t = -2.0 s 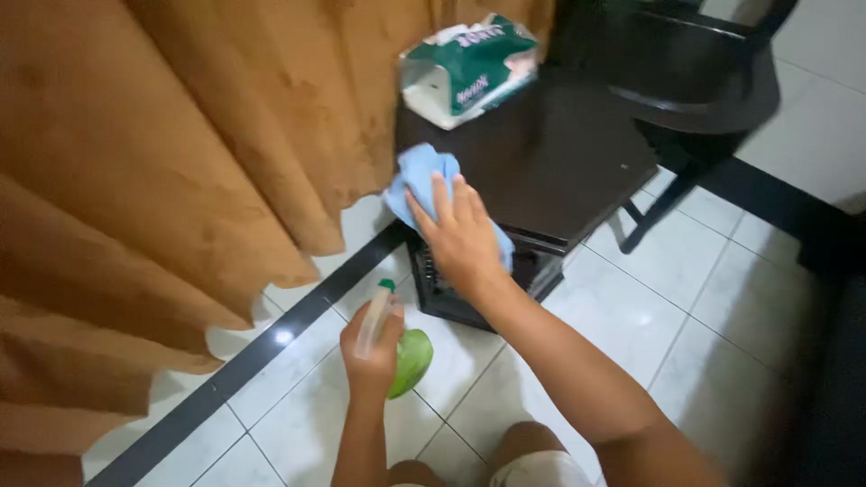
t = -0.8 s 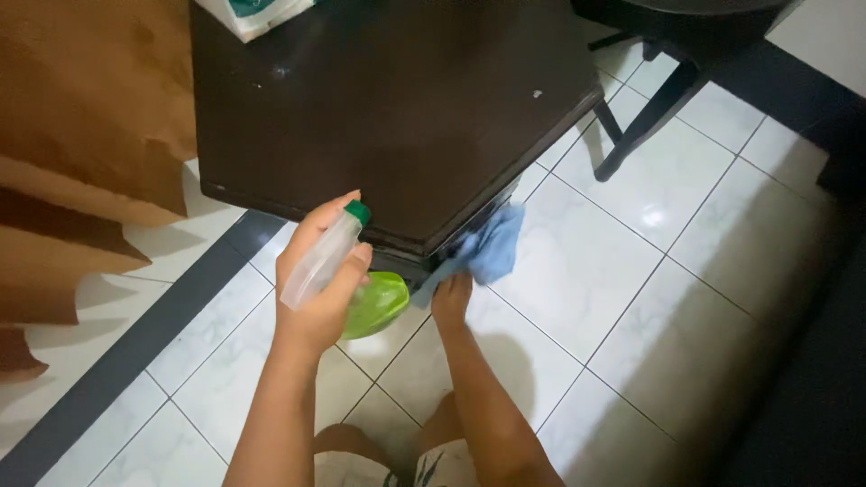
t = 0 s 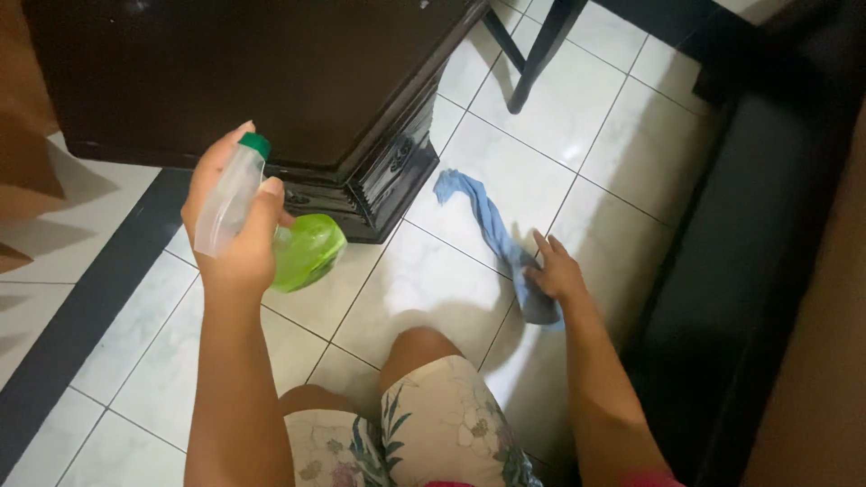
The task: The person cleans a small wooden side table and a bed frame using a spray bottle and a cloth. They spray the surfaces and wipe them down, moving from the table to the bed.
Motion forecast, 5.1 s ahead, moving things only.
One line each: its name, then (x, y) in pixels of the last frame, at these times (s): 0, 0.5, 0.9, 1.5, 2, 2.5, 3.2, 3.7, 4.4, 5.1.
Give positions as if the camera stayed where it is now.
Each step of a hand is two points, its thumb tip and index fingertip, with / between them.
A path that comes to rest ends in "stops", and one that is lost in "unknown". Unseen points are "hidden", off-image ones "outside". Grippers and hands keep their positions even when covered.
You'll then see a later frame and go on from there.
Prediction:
green spray bottle: (277, 230) (292, 257) (198, 262) (50, 130) (67, 95) (79, 65) (142, 2) (163, 24) stops
light blue cloth: (503, 243) (550, 202) outside outside outside outside (277, 14) (298, 20) (316, 63) (328, 36)
left hand: (271, 188)/(249, 134) (298, 200)/(278, 150) (182, 199)/(147, 137) (7, 62)/outside (55, 30)/outside outside outside outside outside outside
right hand: (522, 280)/(532, 235) (597, 168)/(585, 163) outside outside outside outside (306, 130)/(272, 120) (319, 80)/(295, 51) (307, 45)/(293, 11) (314, 81)/(303, 33)

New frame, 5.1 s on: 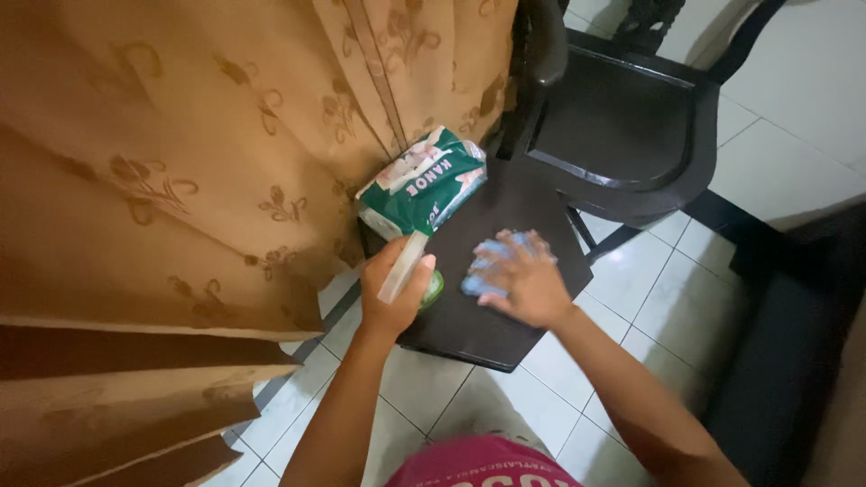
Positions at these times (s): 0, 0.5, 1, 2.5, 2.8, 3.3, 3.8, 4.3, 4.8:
green spray bottle: (418, 280) (423, 274) (414, 273) (335, 448) (436, 403) (453, 376) (364, 345) (320, 325) (414, 321)
light blue cloth: (498, 265) (484, 273) (507, 194) (437, 334) (535, 299) (567, 237) (443, 229) (382, 225) (495, 267)
left hand: (430, 257)/(423, 242) (437, 253)/(432, 240) (425, 255)/(418, 240) (361, 393)/(364, 375) (470, 366)/(468, 344) (474, 328)/(467, 306) (369, 305)/(369, 304) (319, 290)/(317, 283) (428, 270)/(432, 266)
right hand: (482, 296)/(478, 258) (463, 307)/(454, 278) (501, 208)/(501, 190) (424, 348)/(432, 318) (530, 292)/(539, 273) (565, 238)/(571, 223) (388, 230)/(421, 206) (360, 255)/(352, 220) (484, 284)/(494, 258)

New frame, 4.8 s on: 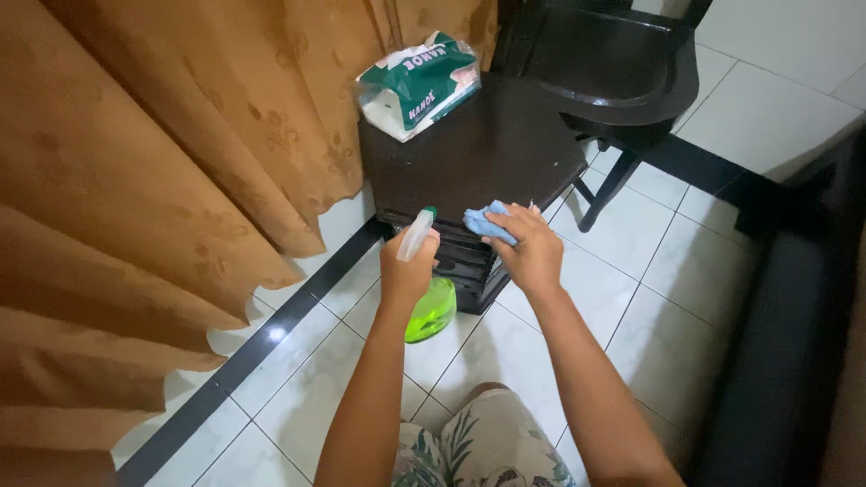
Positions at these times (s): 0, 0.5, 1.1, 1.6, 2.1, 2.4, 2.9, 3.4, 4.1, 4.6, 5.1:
green spray bottle: (426, 284) (422, 286) (348, 236) (405, 174) (444, 148) (449, 131) (445, 115) (494, 105) (500, 106) (500, 106) (505, 88)
light blue cloth: (491, 222) (524, 177) (463, 229) (488, 190) (528, 159) (544, 136) (550, 145) (531, 144) (546, 141) (572, 137) (565, 139)
left hand: (433, 233)/(435, 233) (432, 239)/(431, 248) (345, 197)/(344, 187) (417, 121)/(415, 118) (458, 99)/(453, 96) (459, 86)/(453, 81) (496, 86)/(487, 81) (513, 66)/(510, 56) (519, 54)/(513, 43) (527, 50)/(513, 44) (537, 24)/(527, 20)
right hand: (484, 240)/(490, 213) (522, 169)/(531, 159) (462, 253)/(454, 236) (471, 189)/(470, 174) (510, 153)/(515, 139) (524, 131)/(537, 117) (520, 143)/(536, 124) (514, 151)/(516, 130) (535, 139)/(540, 121) (548, 130)/(559, 111) (541, 122)/(556, 108)

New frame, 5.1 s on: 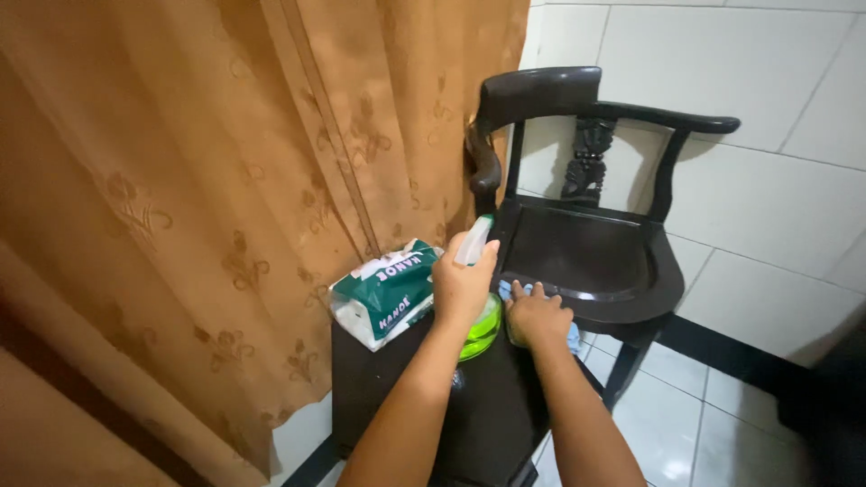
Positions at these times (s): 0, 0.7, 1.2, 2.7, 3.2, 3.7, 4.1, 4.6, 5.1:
green spray bottle: (476, 300) (443, 287) (402, 279) (386, 302) (428, 290) (439, 311) (424, 293) (396, 308) (382, 291)
light blue cloth: (536, 311) (524, 291) (489, 291) (496, 312) (479, 348) (536, 334) (512, 320) (469, 321) (440, 299)
left hand: (493, 243)/(480, 237) (449, 230)/(439, 236) (403, 224)/(395, 227) (382, 253)/(373, 254) (467, 258)/(456, 246) (444, 262)/(436, 254) (427, 248)/(416, 242) (395, 259)/(387, 255) (381, 245)/(372, 240)
right hand: (508, 301)/(516, 281) (506, 287)/(526, 274) (466, 305)/(494, 277) (508, 303)/(511, 286) (490, 330)/(503, 306) (545, 315)/(555, 289) (519, 305)/(523, 303) (474, 314)/(478, 307) (416, 307)/(419, 291)

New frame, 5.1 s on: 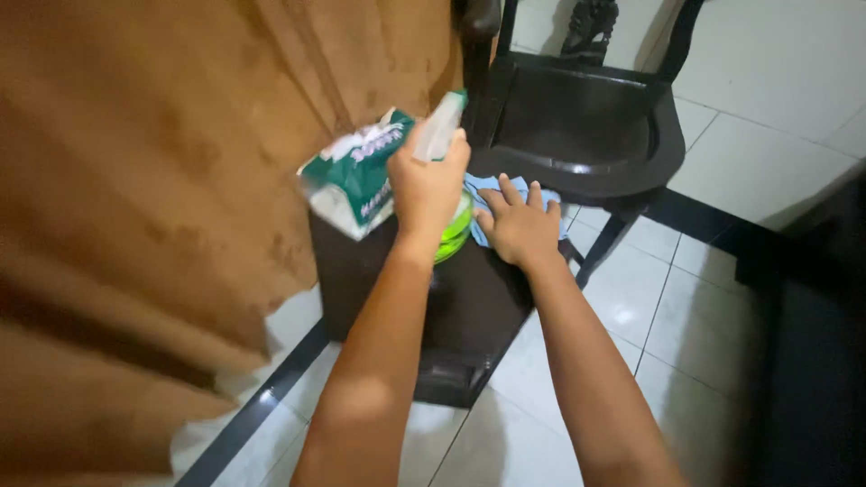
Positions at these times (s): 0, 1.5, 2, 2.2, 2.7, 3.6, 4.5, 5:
green spray bottle: (447, 195) (455, 92) (419, 146) (412, 218) outside (426, 421) (707, 236) (646, 146)
light blue cloth: (507, 206) (516, 185) (482, 232) (449, 306) outside (659, 457) (816, 188) (706, 159)
left hand: (458, 129)/(446, 118) (499, 74)/(495, 51) (441, 142)/(447, 122) (435, 216)/(443, 194) outside/(457, 482) (517, 408)/(516, 368) (732, 204)/(725, 207) (671, 125)/(667, 130)
right hand: (476, 210)/(483, 187) (498, 193)/(518, 176) (459, 244)/(482, 226) (429, 297)/(448, 280) outside outside/(739, 473) (802, 205)/(814, 184) (691, 188)/(705, 156)

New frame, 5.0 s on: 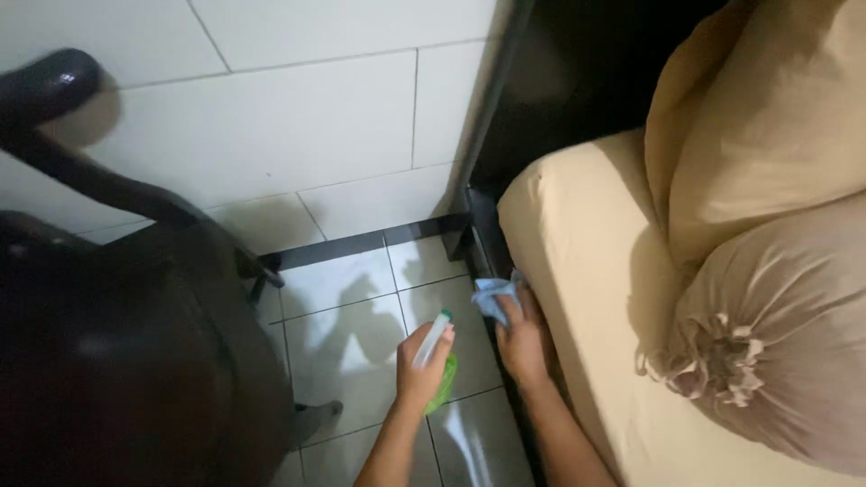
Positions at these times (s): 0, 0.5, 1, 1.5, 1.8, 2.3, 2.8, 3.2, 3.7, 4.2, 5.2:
green spray bottle: (437, 365) (433, 342) (405, 343) (352, 371) (350, 363) (353, 354) (387, 368) (415, 347) (420, 354) (423, 373) (433, 428)
light blue cloth: (497, 298) (472, 269) (459, 246) (481, 297) (475, 298) (459, 228) (483, 347) (474, 287) (504, 389) (485, 303) (480, 267)
left hand: (445, 332)/(446, 327) (456, 302)/(453, 310) (427, 296)/(424, 310) (366, 339)/(368, 336) (363, 335)/(366, 329) (370, 338)/(371, 330) (404, 350)/(405, 341) (426, 322)/(434, 317) (439, 331)/(441, 327) (437, 345)/(437, 351) (440, 397)/(441, 388)
right hand: (501, 330)/(494, 299) (483, 281)/(485, 262) (457, 266)/(465, 238) (486, 321)/(494, 287) (474, 317)/(485, 295) (460, 231)/(470, 224) (487, 368)/(499, 342) (470, 306)/(482, 291) (501, 412)/(520, 389) (485, 325)/(496, 312) (485, 270)/(497, 249)

